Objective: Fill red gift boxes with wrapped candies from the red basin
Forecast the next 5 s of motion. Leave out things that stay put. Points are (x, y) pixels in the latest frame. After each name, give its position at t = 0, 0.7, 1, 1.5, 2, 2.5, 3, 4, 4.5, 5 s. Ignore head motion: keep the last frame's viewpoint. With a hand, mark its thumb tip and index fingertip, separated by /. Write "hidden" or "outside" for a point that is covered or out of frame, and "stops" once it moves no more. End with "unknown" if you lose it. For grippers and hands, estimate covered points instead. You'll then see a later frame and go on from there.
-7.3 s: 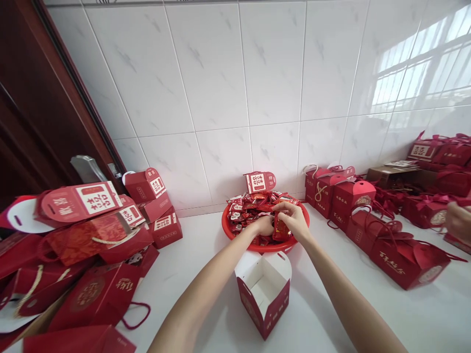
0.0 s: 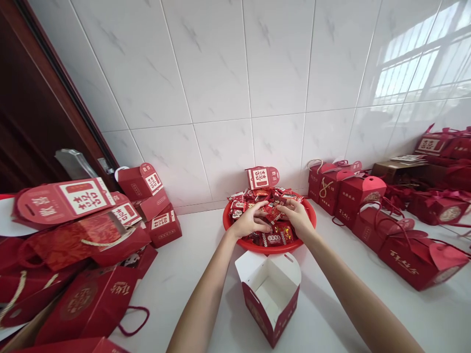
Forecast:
red and white candy packet: (269, 211) (272, 210) (276, 209) (287, 210) (284, 212) (288, 213) (290, 210) (292, 209) (288, 209) (283, 234)
pale pink candy packet: hidden hidden hidden hidden hidden hidden hidden (264, 208) (259, 200) (238, 219)
left hand: (272, 232)/(268, 202) (264, 209)/(265, 207) (260, 209)/(267, 204) (277, 245)/(282, 238) (271, 212)/(270, 208) (249, 207)/(258, 203) (261, 223)/(262, 214) (268, 207)/(263, 217) (253, 194)/(255, 200) (229, 199)/(228, 202)
right hand: (273, 204)/(281, 206) (271, 203)/(271, 209) (273, 212)/(276, 208) (281, 208)/(285, 204) (278, 207)/(280, 207) (281, 207)/(282, 207) (284, 201)/(285, 202) (286, 201)/(288, 202) (281, 202)/(283, 202) (252, 259)/(269, 267)

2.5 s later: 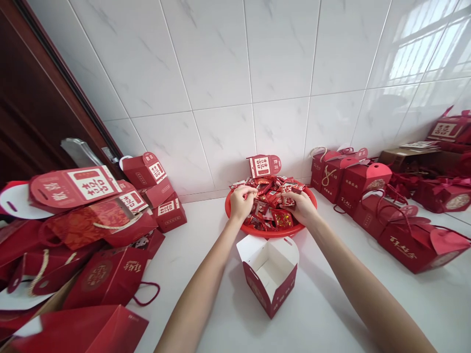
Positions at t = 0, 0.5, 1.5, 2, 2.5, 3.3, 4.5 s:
red and white candy packet: (288, 199) (290, 196) (293, 195) (288, 195) (282, 219) (267, 276) (267, 276)
pale pink candy packet: hidden hidden (265, 194) (260, 186) (238, 203) (272, 185) (307, 163)
left hand: (250, 194)/(259, 190) (262, 209)/(263, 200) (268, 193)/(263, 203) (253, 180)/(255, 186) (228, 183)/(228, 188) (248, 188)/(258, 191) (268, 224)/(266, 216)
right hand: (281, 193)/(282, 194) (284, 188)/(285, 188) (287, 187)/(288, 188) (281, 188)/(284, 188) (251, 240)/(267, 247) (274, 204)/(281, 204) (309, 183)/(308, 181)

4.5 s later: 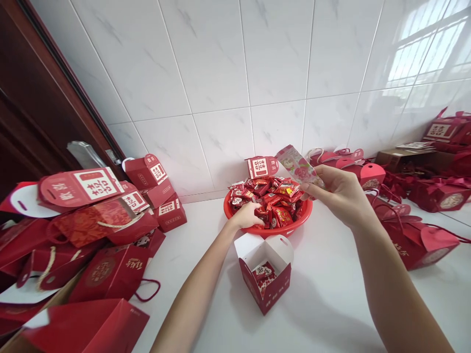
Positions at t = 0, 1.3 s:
pale pink candy packet: (298, 167) (293, 177)
left hand: (265, 225)/(264, 218) (258, 201)/(258, 202)
right hand: (300, 185)/(300, 183) (292, 187)/(295, 193)

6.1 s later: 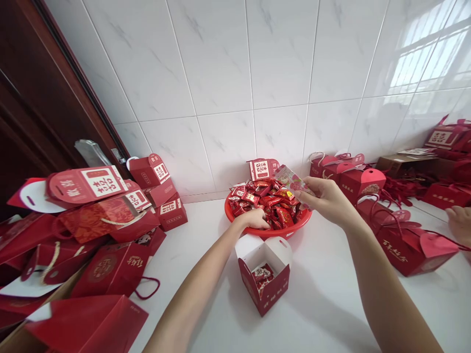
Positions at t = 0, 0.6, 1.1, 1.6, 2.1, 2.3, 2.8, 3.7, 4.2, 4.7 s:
pale pink candy packet: (291, 180) (274, 191) (274, 191) (272, 192) (272, 192) (276, 189) (284, 187) stops
small red and white wrapped candy: hidden (258, 203) (258, 204) (256, 205) (264, 208) (266, 203) (277, 205) hidden hidden hidden
left hand: (268, 227)/(265, 224) (260, 205)/(262, 205) (255, 209)/(261, 199) (264, 208)/(258, 199) (257, 203)/(259, 201) (253, 210)/(260, 215) (261, 230)/(265, 218) (268, 223)/(274, 226) (266, 203)/(272, 213) (269, 203)/(271, 208)
right hand: (291, 191)/(295, 197) (272, 197)/(273, 199) (275, 198)/(275, 198) (270, 205)/(272, 201) (269, 209)/(272, 202) (273, 204)/(276, 199) (278, 198)/(284, 197) (279, 196)/(285, 195) (279, 194)/(282, 194) (275, 198)/(279, 192)

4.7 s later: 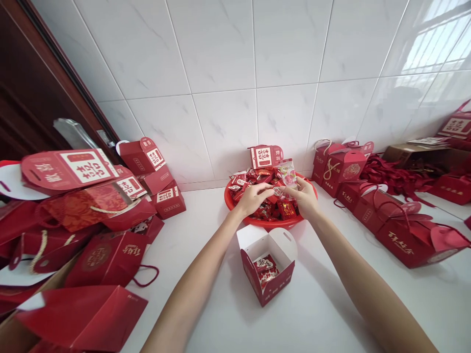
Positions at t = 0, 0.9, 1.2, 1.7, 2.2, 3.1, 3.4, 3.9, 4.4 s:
open red gift box: (267, 266) (278, 282) (272, 267) (272, 272) stops
left hand: (272, 193)/(273, 198) (246, 263)/(271, 256) (250, 257)/(265, 245) (251, 228)/(255, 226) (262, 219)/(267, 212) (262, 214)/(263, 215) (264, 217)/(257, 219) (264, 210)/(265, 213) (267, 207)/(269, 206)
right hand: (279, 187)/(283, 181) (277, 190)/(281, 183) (277, 190)/(281, 183) (278, 191)/(281, 183) (284, 186)/(288, 182) (284, 187)/(287, 185) (284, 188)/(286, 186) (282, 188)/(286, 186) (290, 179)/(291, 184)

